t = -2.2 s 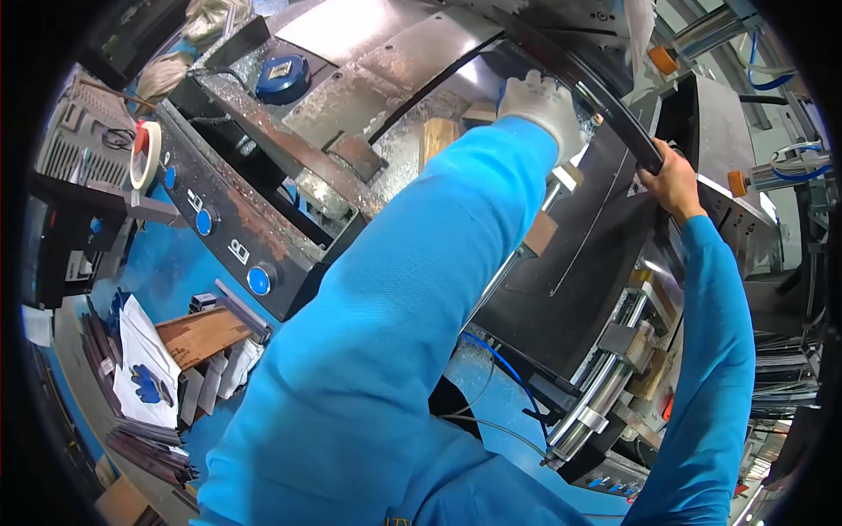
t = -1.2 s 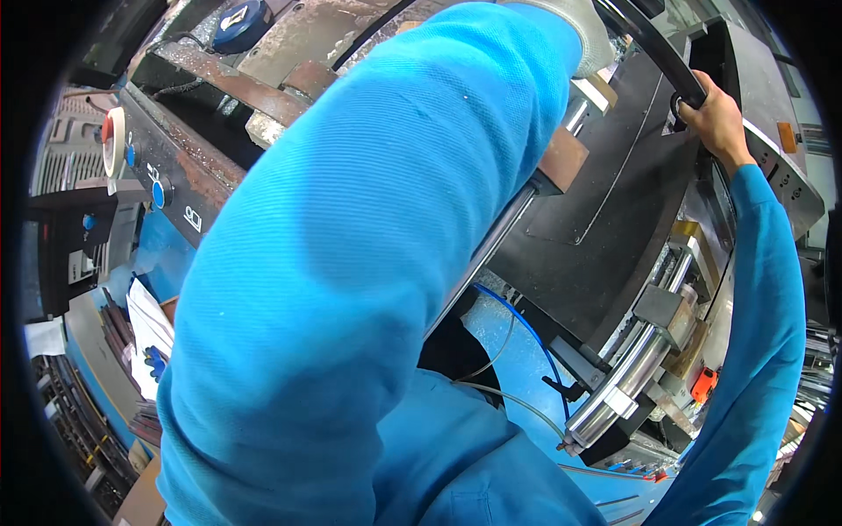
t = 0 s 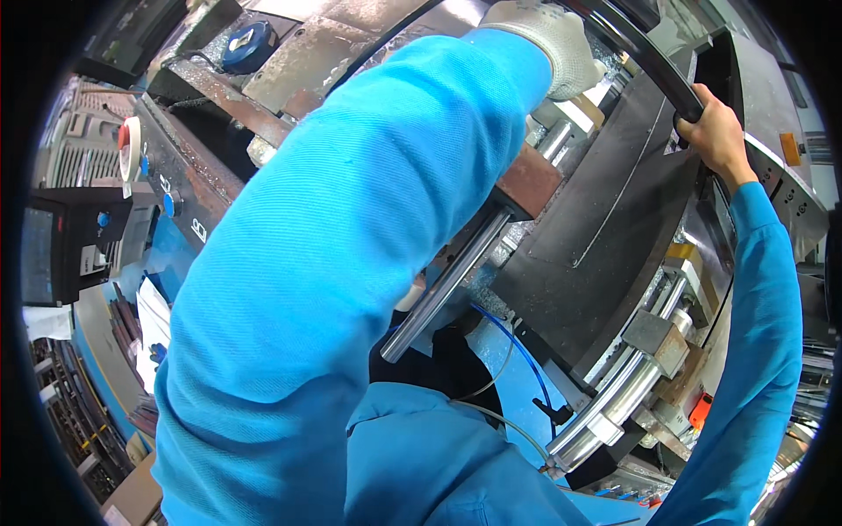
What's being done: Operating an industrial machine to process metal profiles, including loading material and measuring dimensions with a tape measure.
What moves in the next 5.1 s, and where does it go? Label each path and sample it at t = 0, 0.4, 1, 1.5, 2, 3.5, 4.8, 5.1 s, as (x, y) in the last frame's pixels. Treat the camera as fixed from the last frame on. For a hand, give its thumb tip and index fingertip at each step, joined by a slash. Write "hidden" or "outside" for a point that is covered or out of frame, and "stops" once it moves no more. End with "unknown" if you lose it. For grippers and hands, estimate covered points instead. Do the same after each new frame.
long black metal profile: (655, 63) (656, 65) (658, 68) (658, 68) (659, 70) (733, 210) (751, 258) (755, 277)
left hand: (595, 67)/(560, 47) (593, 68)/(562, 48) (597, 70)/(563, 45) (604, 73)/(564, 44) (597, 69)/(561, 44) (718, 87)/(700, 67) (698, 60)/(692, 43) (683, 43)/(681, 24)
right hand: (686, 123)/(687, 96) (688, 126)/(690, 99) (686, 124)/(689, 98) (688, 124)/(689, 95) (689, 126)/(689, 99) (726, 389)/(750, 371) (604, 500)/(634, 494) (609, 497)/(640, 492)

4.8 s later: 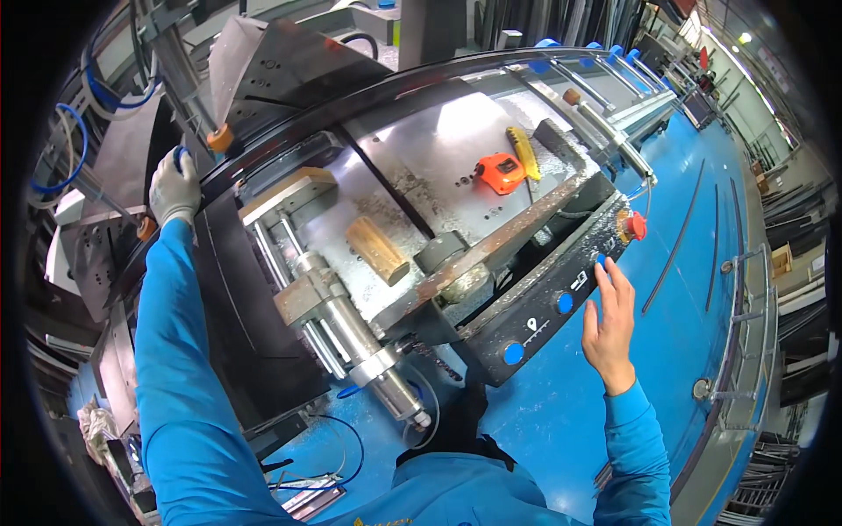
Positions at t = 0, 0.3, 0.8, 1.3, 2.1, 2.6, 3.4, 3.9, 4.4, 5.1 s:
long black metal profile: (355, 100) (380, 90) (190, 252) stops
left hand: (181, 158)/(176, 152) (172, 167)/(162, 159) (237, 331)/(210, 297) outside/(525, 523) outside/(513, 524) (533, 523)/(537, 515) (537, 518)/(541, 509) (534, 519)/(537, 509) (533, 517)/(536, 506) (534, 503)/(531, 506)
right hand: (591, 309)/(589, 272) (595, 299)/(594, 261) (598, 295)/(591, 263) (590, 281)/(585, 255) (558, 238)/(547, 207) (557, 257)/(562, 208) (514, 245)/(518, 186) (515, 247)/(520, 189) (500, 228)/(509, 173) (538, 247)/(545, 204)

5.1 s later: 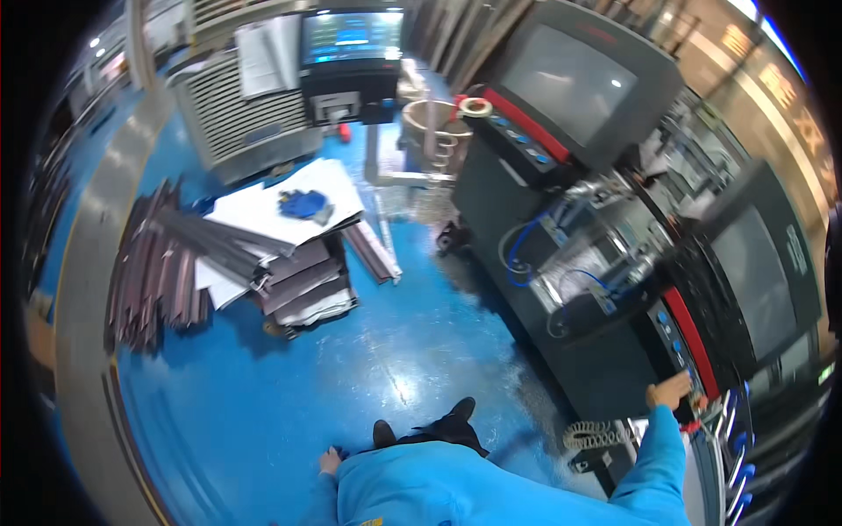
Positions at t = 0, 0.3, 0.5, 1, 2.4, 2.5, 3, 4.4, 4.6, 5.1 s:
left hand: (345, 449)/(337, 446) (334, 438)/(338, 444) (331, 431)/(335, 438) (357, 419)/(360, 426) (368, 432)/(370, 439) (369, 433)/(371, 439) (374, 430)/(376, 437) (375, 435)/(376, 441) (375, 436)/(376, 442) (396, 429)/(395, 435)
right hand: (657, 389)/(686, 373) (655, 392)/(687, 376) (655, 389)/(686, 375) (657, 390)/(685, 373) (661, 387)/(686, 373) (661, 387)/(686, 373) (669, 389)/(686, 373) (659, 393)/(679, 370) (659, 393)/(679, 371) (634, 399)/(641, 386)

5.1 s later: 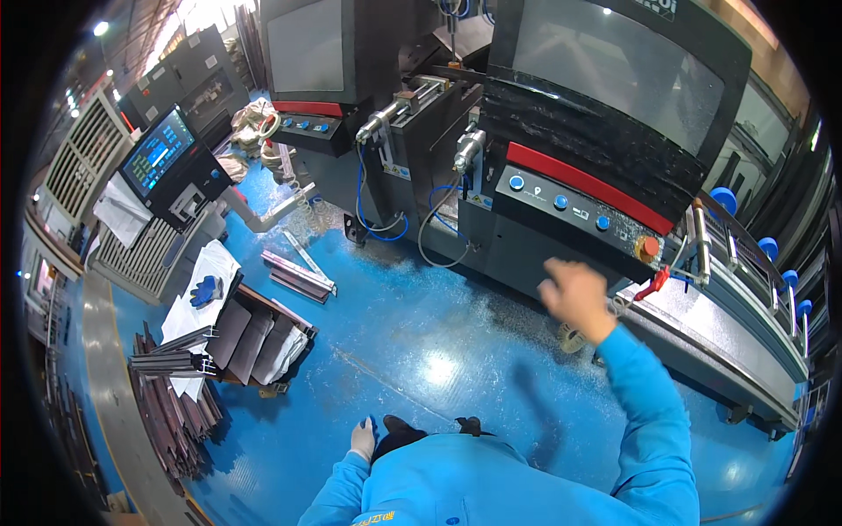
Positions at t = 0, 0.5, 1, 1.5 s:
long black metal profile: (467, 75) (467, 75) (467, 75) (513, 80)
left hand: (369, 421)/(375, 427) (385, 279)/(377, 256) (392, 189)/(401, 168) (383, 88)/(384, 79)
right hand: (550, 290)/(553, 269) (377, 274)/(355, 282) (416, 142)/(417, 142) (484, 83)/(489, 75)

